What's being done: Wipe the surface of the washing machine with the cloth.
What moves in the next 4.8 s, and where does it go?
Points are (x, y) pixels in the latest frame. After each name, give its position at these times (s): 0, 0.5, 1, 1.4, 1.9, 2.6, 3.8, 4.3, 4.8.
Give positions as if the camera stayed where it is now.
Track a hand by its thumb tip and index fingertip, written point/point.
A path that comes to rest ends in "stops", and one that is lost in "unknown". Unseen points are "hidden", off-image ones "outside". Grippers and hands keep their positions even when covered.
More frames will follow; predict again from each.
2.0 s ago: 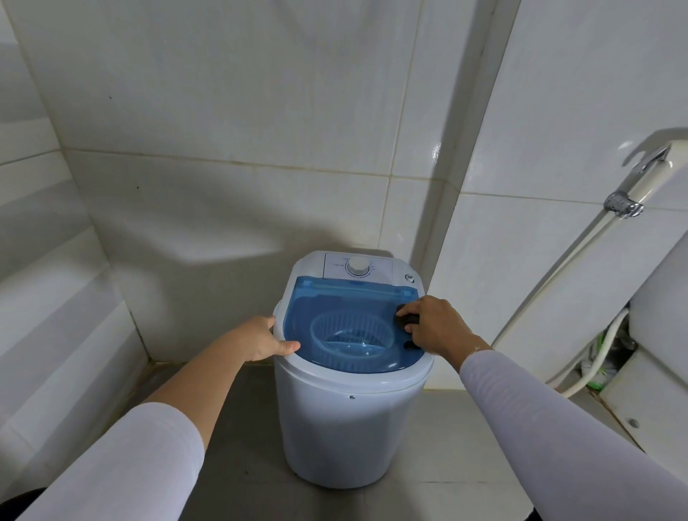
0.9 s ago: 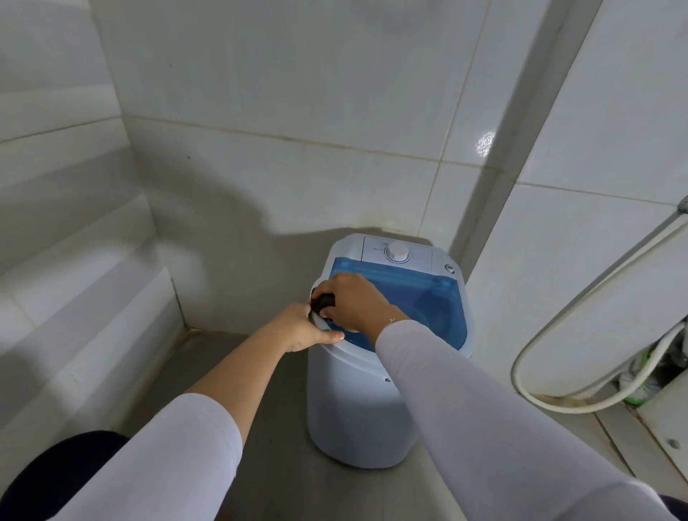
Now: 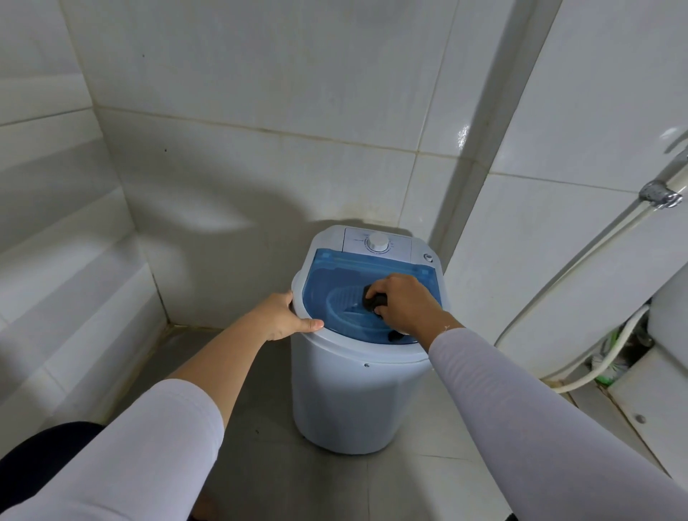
dark gray cloth: (375, 302) (420, 308) (418, 288) (320, 291) (330, 319) (417, 326) (369, 297) (358, 291) (356, 301)
left hand: (324, 324)/(305, 295) (325, 323)/(305, 294) (312, 296)/(294, 288) (303, 295)/(296, 286) (302, 292)/(294, 282) (328, 306)/(297, 283) stops
right hand: (378, 305)/(366, 295) (423, 313)/(412, 301) (417, 296)/(408, 283) (316, 291)/(310, 281) (330, 321)/(319, 309) (420, 335)/(408, 320) (374, 294)/(352, 292) (361, 295)/(350, 283) (350, 315)/(351, 302)

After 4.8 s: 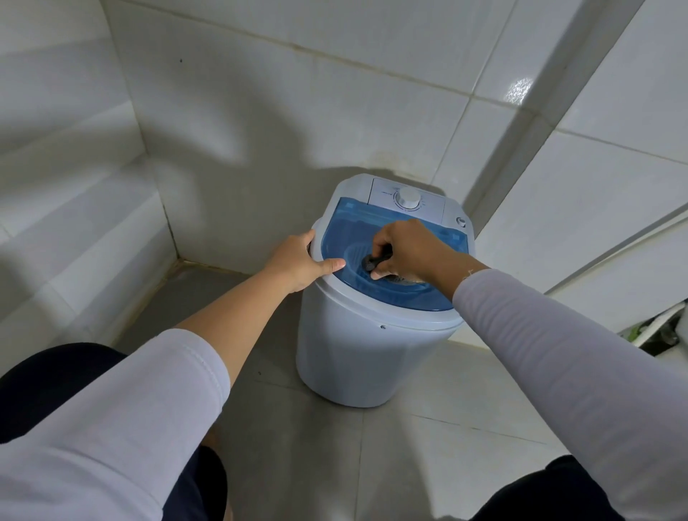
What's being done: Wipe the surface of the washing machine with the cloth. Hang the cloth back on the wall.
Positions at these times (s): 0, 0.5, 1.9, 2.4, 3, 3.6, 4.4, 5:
dark gray cloth: (380, 259) (398, 270) (403, 264) (421, 246) (415, 252) (428, 210) (367, 132) (309, 123)
left hand: (346, 258)/(318, 228) (346, 258)/(319, 228) (345, 260)/(321, 235) (351, 264)/(331, 229) (401, 246)/(394, 232) (428, 185)/(433, 152) (369, 60)/(371, 70) (292, 85)/(295, 86)
right hand: (371, 273)/(374, 259) (412, 278)/(377, 259) (413, 265)/(389, 255) (417, 239)/(406, 219) (431, 244)/(447, 240) (442, 163)/(443, 158) (402, 92)/(416, 103) (310, 89)/(315, 90)

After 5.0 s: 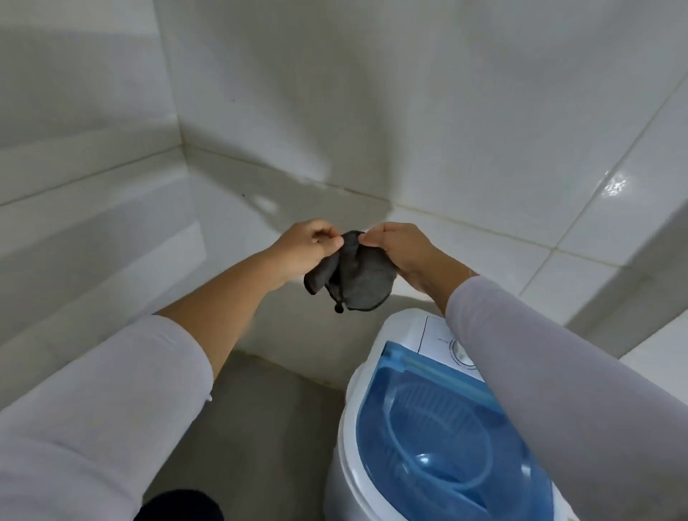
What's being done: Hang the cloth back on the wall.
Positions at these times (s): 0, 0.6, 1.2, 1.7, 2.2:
dark gray cloth: (356, 272) outside outside outside outside
left hand: (341, 238)/(343, 240) outside outside outside outside
right hand: (359, 242)/(364, 245) outside outside outside outside

